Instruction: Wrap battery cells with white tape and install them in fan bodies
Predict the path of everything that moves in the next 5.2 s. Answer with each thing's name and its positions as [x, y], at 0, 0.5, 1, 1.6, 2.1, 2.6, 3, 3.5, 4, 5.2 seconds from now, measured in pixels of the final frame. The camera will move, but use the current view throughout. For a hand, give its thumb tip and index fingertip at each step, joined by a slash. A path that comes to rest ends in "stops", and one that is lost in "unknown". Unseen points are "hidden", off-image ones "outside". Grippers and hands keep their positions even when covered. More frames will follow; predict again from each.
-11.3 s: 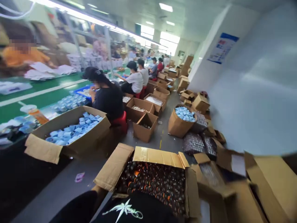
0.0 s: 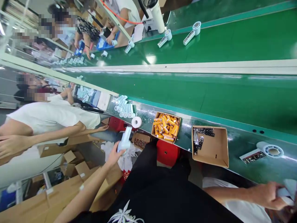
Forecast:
pair of light blue fan bodies: [124, 140] [147, 108] [145, 109] stops
light blue fan body: [252, 107] [179, 95] [169, 106] [157, 113] stops
light blue fan body: [209, 105] [177, 104] [170, 112] [171, 114] stops
white tape roll: [136, 122] [136, 122] [140, 122] [128, 131] [133, 138] [136, 132] [138, 127] [140, 127] [141, 130] [143, 130]
orange battery cell: hidden hidden hidden hidden hidden [151, 124] [155, 118] [150, 130] [148, 134] [154, 131]
left hand: [125, 148]/[123, 142] [147, 115]/[147, 108] [138, 128]/[139, 124] [126, 139]/[130, 130] [135, 137]/[135, 135] unknown

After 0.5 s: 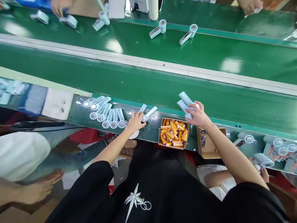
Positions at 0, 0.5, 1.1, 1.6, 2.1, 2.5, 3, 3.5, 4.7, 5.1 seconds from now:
light blue fan body: [187, 101] [173, 111] [170, 122] stops
light blue fan body: [185, 110] [174, 117] [178, 124] stops
white tape roll: [134, 133] [134, 132] [132, 150] [138, 156] [141, 147] [144, 140] [148, 140] [151, 144] [150, 142] [148, 142]
orange battery cell: hidden hidden hidden hidden [164, 136] [172, 129] [168, 144] [166, 150] [164, 142] [162, 144]
left hand: [146, 122]/[145, 115] [133, 140]/[134, 134] [130, 162]/[133, 148] [137, 154]/[137, 151] unknown
right hand: [186, 119]/[185, 114] [177, 119]/[173, 117] [137, 165]/[136, 152] [138, 173]/[139, 171] [163, 140]/[159, 137] [169, 132]/[168, 123] [166, 147]/[167, 142] [167, 151]/[165, 145] [168, 142]/[160, 139] [165, 146]/[159, 147]

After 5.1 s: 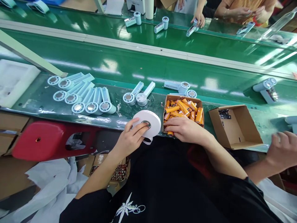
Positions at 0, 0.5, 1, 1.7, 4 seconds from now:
light blue fan body: [178, 86] [178, 86] [178, 86] [178, 86] [191, 77]
white tape roll: [147, 124] [152, 126] [155, 115] [128, 121] [128, 121]
orange battery cell: [169, 128] [170, 124] [176, 113] [238, 123] hidden
left hand: [143, 132]/[149, 127] [143, 133]/[153, 131] [148, 126]/[156, 123] [158, 105]/[154, 102] [182, 80]/[186, 72]
right hand: [173, 130]/[163, 133] [169, 130]/[174, 129] [170, 120]/[171, 116] [242, 120]/[239, 115] [196, 85]/[195, 84]

